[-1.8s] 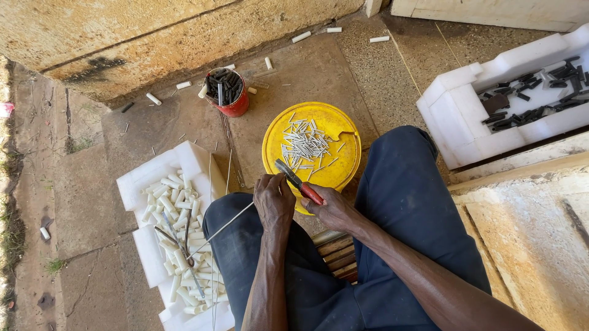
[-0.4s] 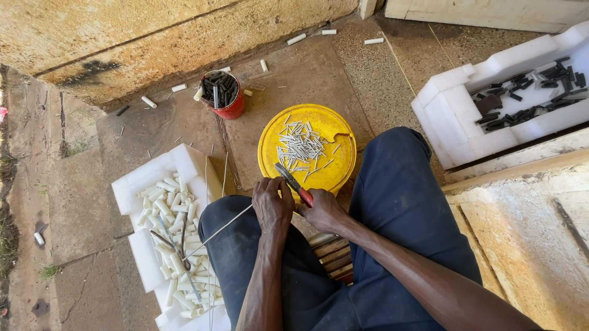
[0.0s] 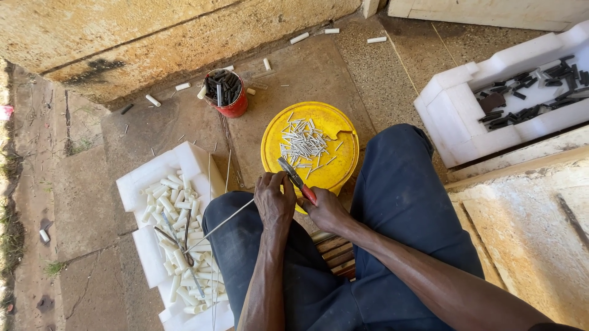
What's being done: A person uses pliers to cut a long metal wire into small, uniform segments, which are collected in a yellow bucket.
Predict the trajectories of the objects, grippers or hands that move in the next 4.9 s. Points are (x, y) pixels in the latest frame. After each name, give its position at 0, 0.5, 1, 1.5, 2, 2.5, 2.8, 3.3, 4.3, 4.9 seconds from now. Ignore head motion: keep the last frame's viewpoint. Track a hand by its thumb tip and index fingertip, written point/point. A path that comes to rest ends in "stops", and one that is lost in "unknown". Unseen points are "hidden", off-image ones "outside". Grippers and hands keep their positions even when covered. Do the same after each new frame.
red-handled pliers: (304, 188) (311, 192) (317, 190) (315, 199) (320, 178) (311, 190) (312, 190) (311, 187) stops
long thin metal wire: (237, 213) (231, 220) (240, 210) (241, 210) (240, 214) (240, 212) (243, 211) (243, 210) (248, 210) (249, 206)
left hand: (285, 176)/(286, 176) (277, 179)/(278, 181) (278, 171)/(281, 172) (279, 171)/(280, 171) (273, 177)/(274, 174) (273, 175)/(276, 174) (280, 175)/(282, 175) (280, 175)/(282, 174) (288, 175)/(290, 178) (288, 174)/(290, 175)
right hand: (301, 202)/(305, 203) (310, 204)/(307, 204) (314, 199)/(315, 203) (313, 196)/(307, 206) (320, 192)/(318, 190) (306, 192)/(306, 194) (305, 196)/(304, 193) (305, 194)/(306, 195) (304, 196)/(305, 197) (308, 198)/(310, 201)

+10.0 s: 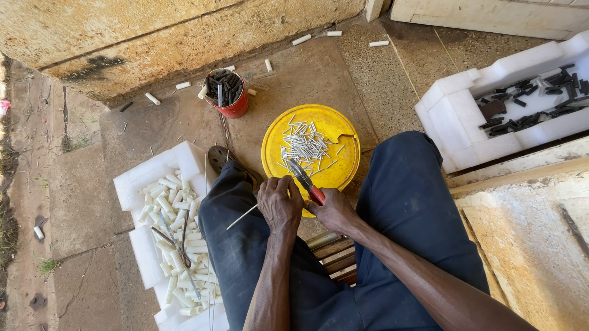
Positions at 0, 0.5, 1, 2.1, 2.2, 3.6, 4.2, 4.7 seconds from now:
red-handled pliers: (311, 188) (311, 189) (319, 189) (318, 185) (323, 186) (318, 188) stops
long thin metal wire: (260, 203) (259, 202) (258, 200) (257, 203) (255, 203) (265, 192) (269, 194) (271, 193)
right hand: (308, 205)/(314, 207) (312, 202)/(313, 207) (318, 200)/(317, 202) (319, 201)/(318, 182) (319, 193)/(317, 197) (315, 195)/(312, 193) (310, 195)/(308, 196) (308, 203)/(310, 202)

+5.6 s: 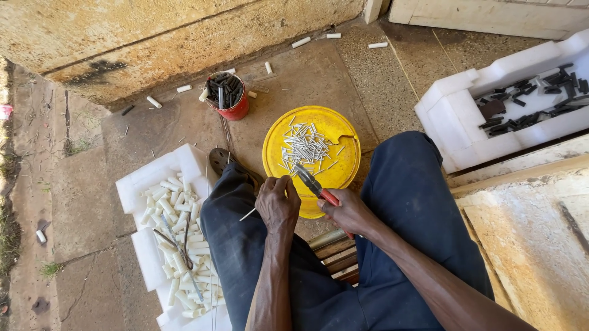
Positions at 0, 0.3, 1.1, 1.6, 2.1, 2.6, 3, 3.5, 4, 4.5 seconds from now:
long thin metal wire: (269, 197) (269, 197) (277, 191) (277, 196) (278, 194) (280, 186) (279, 184) (285, 188) (288, 183) (290, 190)
right hand: (320, 204)/(317, 203) (322, 204)/(320, 205) (319, 199)/(316, 206) (330, 198)/(327, 183) (316, 199)/(315, 202) (321, 193)/(320, 197) (314, 192)/(312, 198) (317, 199)/(315, 198) (321, 199)/(318, 198) (314, 201)/(315, 204)

